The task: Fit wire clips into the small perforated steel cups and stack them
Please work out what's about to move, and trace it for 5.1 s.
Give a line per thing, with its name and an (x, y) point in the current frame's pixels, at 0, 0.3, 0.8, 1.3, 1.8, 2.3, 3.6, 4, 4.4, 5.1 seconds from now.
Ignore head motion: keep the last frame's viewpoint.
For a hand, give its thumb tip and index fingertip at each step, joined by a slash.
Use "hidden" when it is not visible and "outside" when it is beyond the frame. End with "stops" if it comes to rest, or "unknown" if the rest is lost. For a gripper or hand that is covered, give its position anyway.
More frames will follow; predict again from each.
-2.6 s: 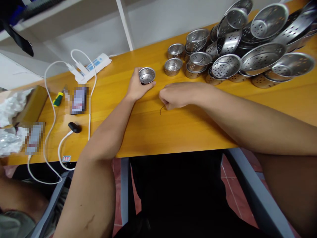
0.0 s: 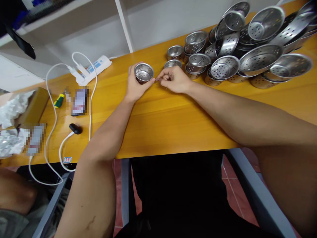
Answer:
small perforated steel cup: (144, 73) (143, 74) (145, 74) (147, 73) (148, 76) (153, 78) (150, 78) stops
thin curved wire clip: (157, 81) (157, 80) (157, 74) (158, 70) (157, 67) (158, 69) (154, 78) stops
left hand: (152, 82)/(142, 64) (153, 83)/(141, 67) (154, 84)/(144, 67) (153, 82)/(144, 65) (157, 86)/(149, 68) (161, 91)/(153, 71) (158, 87)/(153, 72) stops
right hand: (157, 85)/(158, 83) (156, 85)/(158, 82) (155, 79)/(160, 77) (155, 77)/(161, 74) (150, 70)/(160, 70) (150, 73)/(159, 74) (154, 80)/(156, 77) (156, 81)/(157, 79) (155, 80)/(157, 79) (152, 82)/(156, 77)

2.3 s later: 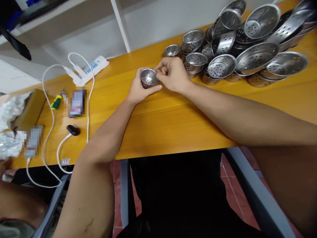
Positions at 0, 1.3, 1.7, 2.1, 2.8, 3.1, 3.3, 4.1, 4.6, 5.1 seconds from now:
small perforated steel cup: (149, 78) (146, 79) (146, 79) (146, 79) (146, 78) (142, 75) (142, 75) (146, 80) (167, 57) (171, 57)
thin curved wire clip: (155, 69) (150, 79) (151, 78) (150, 79) (150, 78) hidden hidden hidden hidden hidden
left hand: (158, 91)/(149, 71) (155, 87)/(150, 72) (155, 88)/(150, 73) (155, 88)/(151, 73) (154, 89)/(150, 72) (150, 84)/(144, 67) (151, 84)/(145, 66) (155, 91)/(148, 73) (151, 84)/(144, 70) (152, 85)/(145, 71)
right hand: (146, 73)/(156, 74) (149, 80)/(153, 78) (152, 82)/(154, 79) (151, 81)/(153, 79) (148, 82)/(152, 77) (145, 79)/(150, 74) (147, 83)/(146, 78) (148, 88)/(146, 89) (165, 64)/(166, 69) (164, 63)/(172, 69)

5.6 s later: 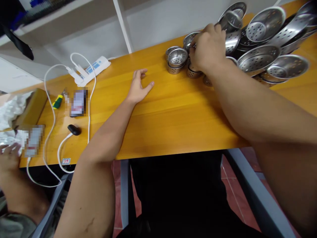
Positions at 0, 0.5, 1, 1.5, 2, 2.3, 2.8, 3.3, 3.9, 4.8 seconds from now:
small perforated steel cup: (177, 58) (177, 58) (177, 58) (177, 58) (177, 58) (177, 58) (177, 58) (177, 58) (160, 60) (150, 76)
small perforated steel cup: (195, 42) (148, 63) (148, 72) (150, 77) (150, 77) (151, 76) (126, 75) (121, 74) (119, 78) (119, 78)
thin curved wire clip: hidden hidden hidden hidden (151, 79) (152, 77) (157, 90) (161, 103) stops
left hand: (152, 84)/(147, 72) (155, 82)/(141, 59) (156, 83)/(147, 64) (158, 88)/(151, 70) (158, 89)/(151, 71) (158, 87)/(151, 70) (133, 79)/(121, 72) (126, 70)/(119, 65) (155, 85)/(145, 59) (158, 87)/(153, 68)
right hand: (192, 47)/(188, 46) (153, 74)/(150, 75) (151, 88)/(142, 80) (147, 81)/(153, 84) (146, 79)/(154, 85) (148, 73)/(155, 82) (152, 104)/(157, 102) (155, 83)/(157, 81) (155, 72)/(156, 73) (147, 83)/(153, 87)

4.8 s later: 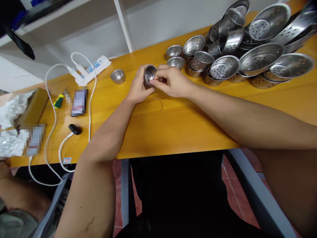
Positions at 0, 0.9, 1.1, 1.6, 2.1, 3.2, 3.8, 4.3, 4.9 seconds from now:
small perforated steel cup: (150, 76) (116, 70) (117, 70) stops
small perforated steel cup: (176, 63) (176, 63) (176, 63) (173, 66) (152, 77) (148, 77) (114, 65) (114, 67) (114, 68)
small perforated steel cup: (202, 61) (202, 61) (202, 61) (202, 61) (202, 61) (202, 61) (202, 61) (202, 61) (174, 69)
thin curved wire clip: (152, 80) (155, 93) (156, 96) (164, 96) stops
thin curved wire clip: hidden hidden hidden hidden hidden (153, 79) (164, 88) (172, 94) (172, 94)
left hand: (158, 87)/(153, 68) (123, 69)/(112, 66) unknown
right hand: (147, 83)/(153, 87) (151, 102)/(158, 99) (152, 96)/(158, 95) (165, 73)/(172, 72) (149, 94)/(145, 87) (149, 83)/(156, 84) (156, 95)/(161, 94) (155, 84)/(159, 84) (177, 68)/(190, 58)

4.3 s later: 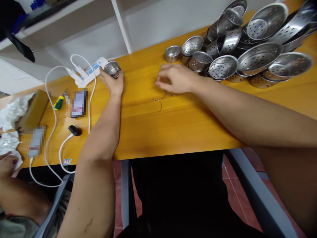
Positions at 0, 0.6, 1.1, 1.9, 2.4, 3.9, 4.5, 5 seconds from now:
small perforated steel cup: (200, 61) (174, 70) (151, 77) (148, 77) (139, 70) (110, 66) (107, 65) (107, 65)
small perforated steel cup: (192, 71) (192, 71) (192, 71) (192, 71) (192, 71) (192, 71) (184, 70) (149, 78)
thin curved wire clip: hidden hidden hidden (149, 80) (157, 76) (161, 94) stops
left hand: (119, 72)/(116, 63) (146, 77)/(138, 59) (156, 88)/(152, 67) (156, 89)/(152, 69) (149, 79)/(136, 61) (122, 67)/(112, 61) (155, 86)/(152, 71) (156, 87)/(152, 67)
right hand: (153, 85)/(158, 85) (175, 68)/(189, 58) (143, 89)/(144, 87) (144, 83)/(152, 88) (149, 71)/(157, 78) (159, 77)/(160, 78) (187, 73)/(186, 68) (148, 93)/(144, 89)

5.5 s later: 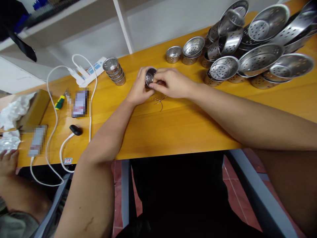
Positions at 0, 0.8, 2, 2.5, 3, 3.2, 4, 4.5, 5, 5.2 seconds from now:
small perforated steel cup: (151, 78) (139, 64) (110, 61) (104, 61) (103, 58) stops
small perforated steel cup: (193, 48) (193, 48) (193, 48) (193, 48) (191, 39) (190, 36) (147, 81) (147, 81) (144, 79) (141, 73)
thin curved wire clip: (151, 82) (151, 80) (164, 92) (164, 92) (164, 92) (164, 92) hidden hidden hidden hidden
thin curved wire clip: hidden hidden hidden hidden hidden hidden hidden (153, 78) (162, 72) (161, 93)
left hand: (157, 88)/(154, 69) (147, 74)/(133, 54) (116, 67)/(101, 56) (124, 68)/(122, 71) (146, 63)/(141, 42) (148, 69)/(142, 53) (151, 82)/(151, 74) (150, 85)/(149, 74) (145, 79)/(143, 71) (141, 78)/(138, 65)
right hand: (146, 86)/(150, 88) (147, 82)/(158, 86) (156, 81)/(160, 81) (174, 76)/(182, 50) unknown

